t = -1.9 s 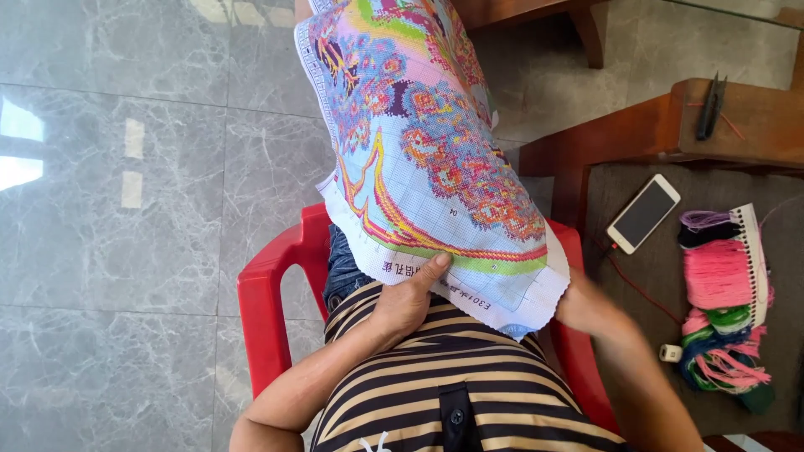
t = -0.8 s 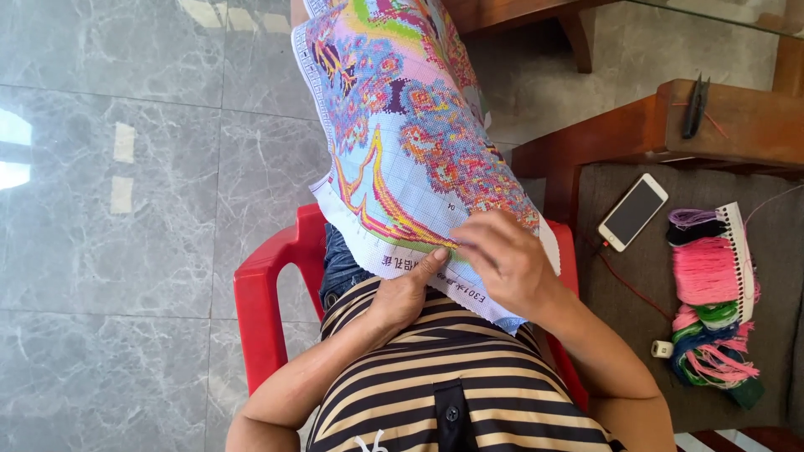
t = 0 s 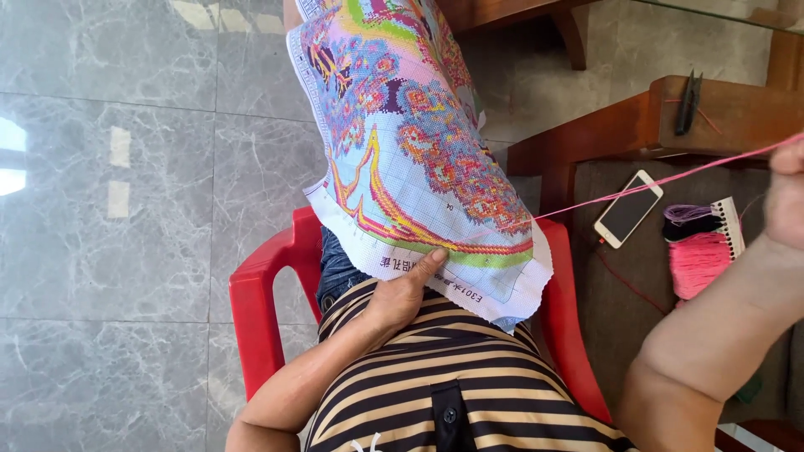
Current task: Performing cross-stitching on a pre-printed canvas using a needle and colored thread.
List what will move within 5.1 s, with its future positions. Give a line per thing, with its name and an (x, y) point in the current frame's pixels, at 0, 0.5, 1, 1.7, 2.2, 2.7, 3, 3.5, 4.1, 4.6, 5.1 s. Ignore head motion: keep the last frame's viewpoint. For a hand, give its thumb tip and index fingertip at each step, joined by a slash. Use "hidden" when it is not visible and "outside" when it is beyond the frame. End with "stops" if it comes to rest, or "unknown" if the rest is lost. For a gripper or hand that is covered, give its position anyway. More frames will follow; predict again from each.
needle with pink thread: (666, 180) (461, 248) (456, 247) (452, 243) (454, 245) (454, 241) (464, 247) (441, 241) (538, 197) (534, 188) (463, 231)
left hand: (439, 251)/(438, 240) (447, 247)/(445, 235) (439, 254)/(438, 241) (439, 238)/(445, 233) (445, 239)/(455, 232) (460, 248)/(455, 229) (458, 255)/(451, 232) (456, 251)/(447, 230) (446, 255)/(446, 243) (450, 241)/(446, 225) (460, 221)/(444, 220)
right hand: (769, 145)/(735, 157) (465, 261)/(457, 254) (464, 249)/(454, 248) (460, 245)/(454, 246) (454, 247)/(458, 246) (461, 241)/(456, 231) (468, 248)/(467, 249) (447, 241)/(441, 235) (658, 123)/(658, 121) (579, 206)/(583, 195) (468, 242)/(460, 238)

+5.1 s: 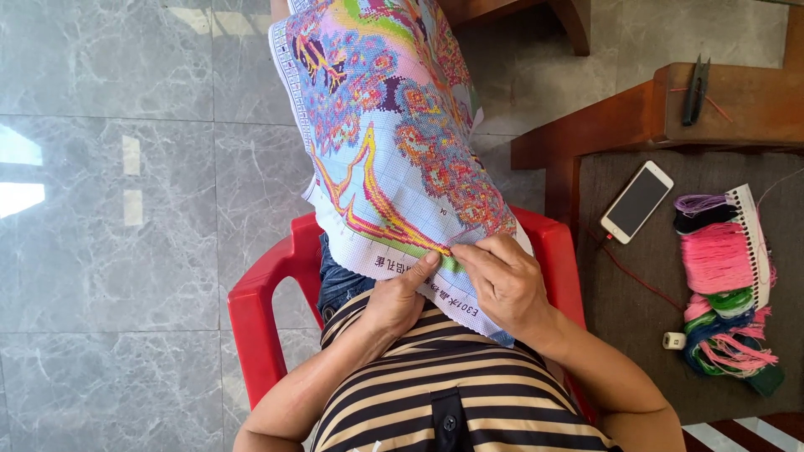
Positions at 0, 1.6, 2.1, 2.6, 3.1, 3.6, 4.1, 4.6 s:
needle with pink thread: (456, 242) (447, 248) (444, 247) (434, 251) (637, 232) (443, 259) (451, 249) (455, 248)
left hand: (451, 233)/(438, 230) (439, 243)/(437, 230) (447, 256)/(441, 235) (454, 261)/(446, 245) (456, 264)/(449, 248) (432, 252)/(434, 231) (444, 251)/(435, 227) (445, 252)/(439, 228)
right hand: (461, 253)/(452, 249) (451, 247)/(447, 249) (442, 253)/(451, 240) (442, 244)/(437, 247) (721, 196)/(720, 188) (465, 283)/(436, 266) (462, 256)/(452, 252) (462, 255)/(456, 251)

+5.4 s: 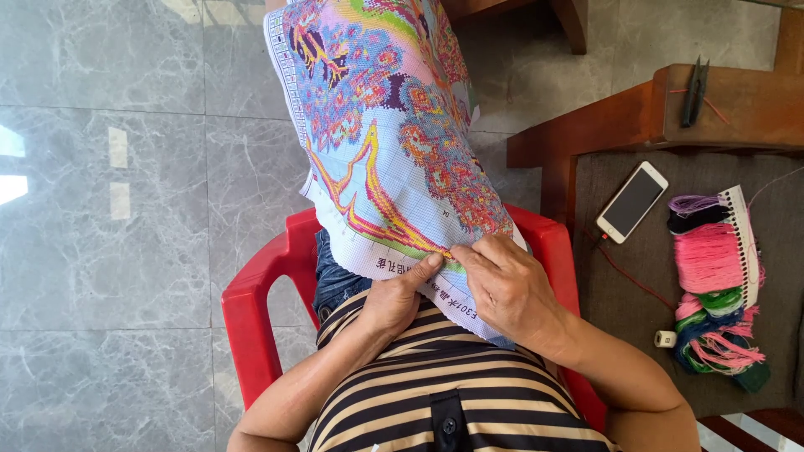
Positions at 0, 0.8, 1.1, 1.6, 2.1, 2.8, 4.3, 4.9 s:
left hand: (445, 254)/(437, 228) (440, 242)/(440, 231) (442, 243)/(454, 238) (442, 247)/(455, 239) (440, 246)/(450, 236) (441, 248)/(437, 234) (437, 248)/(437, 233) (445, 258)/(437, 241)
right hand: (470, 257)/(452, 252) (464, 254)/(452, 247) (465, 253)/(454, 248) (461, 251)/(454, 248) (458, 250)/(452, 248) (455, 253)/(455, 252) (449, 250)/(445, 251) (449, 246)/(441, 239)

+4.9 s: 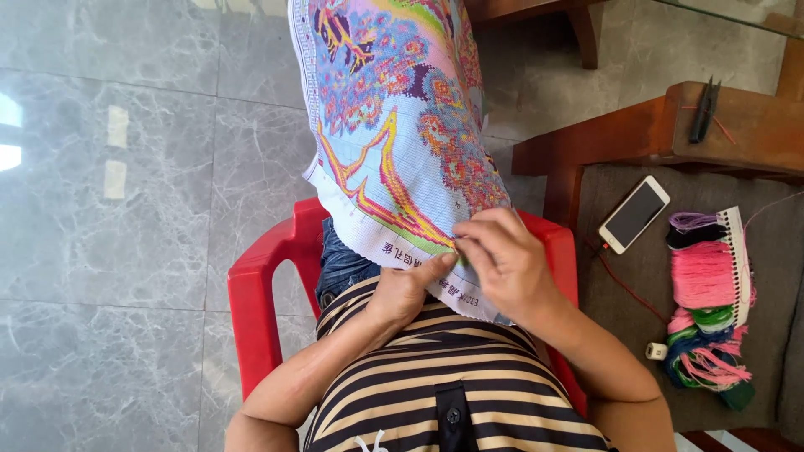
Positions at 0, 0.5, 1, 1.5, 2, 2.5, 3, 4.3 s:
printed cross-stitch canvas: (431, 146) (426, 168) (429, 168) (434, 155) stops
needle with pink thread: (456, 235) (449, 255) (456, 251) (461, 247) stops
left hand: (456, 249)/(450, 233) (445, 284)/(440, 261) (440, 274)/(440, 260) (456, 263)/(447, 237) (457, 258)/(445, 232) stops
right hand: (463, 238)/(455, 230) (463, 197)/(458, 210) unknown

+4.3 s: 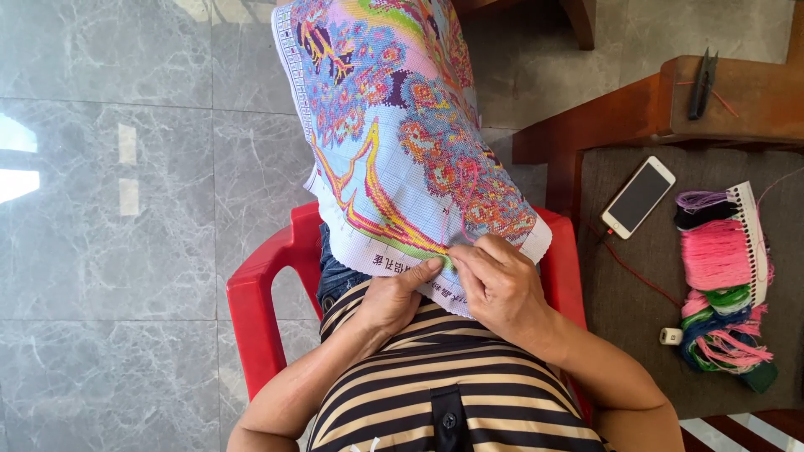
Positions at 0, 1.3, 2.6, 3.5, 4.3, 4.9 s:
printed cross-stitch canvas: (417, 152) (418, 150) (431, 172) (423, 171) (415, 170) (417, 167)
left hand: (448, 255)/(439, 231) (447, 254)/(439, 232) (424, 262)/(427, 231) (448, 242)/(444, 222) stops
right hand: (460, 252)/(449, 255) (454, 253)/(448, 255) (449, 259)/(455, 259) (473, 261)/(461, 259) stops

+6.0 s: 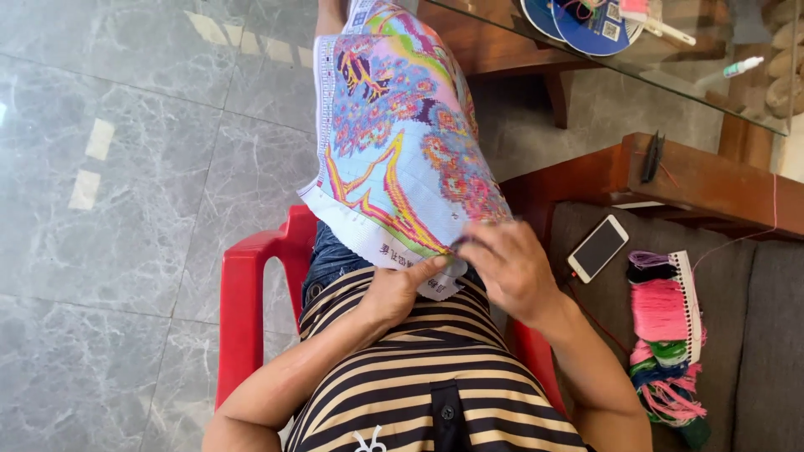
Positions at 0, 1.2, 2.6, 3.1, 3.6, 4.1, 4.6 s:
needle with pink thread: (461, 239) (558, 116) (454, 236) (455, 237) (456, 236) stops
right hand: (469, 251)/(460, 248) outside (468, 250)/(457, 252) (473, 250)/(460, 254) (476, 242)/(460, 247) (469, 254)/(457, 256) (464, 253)/(467, 250)

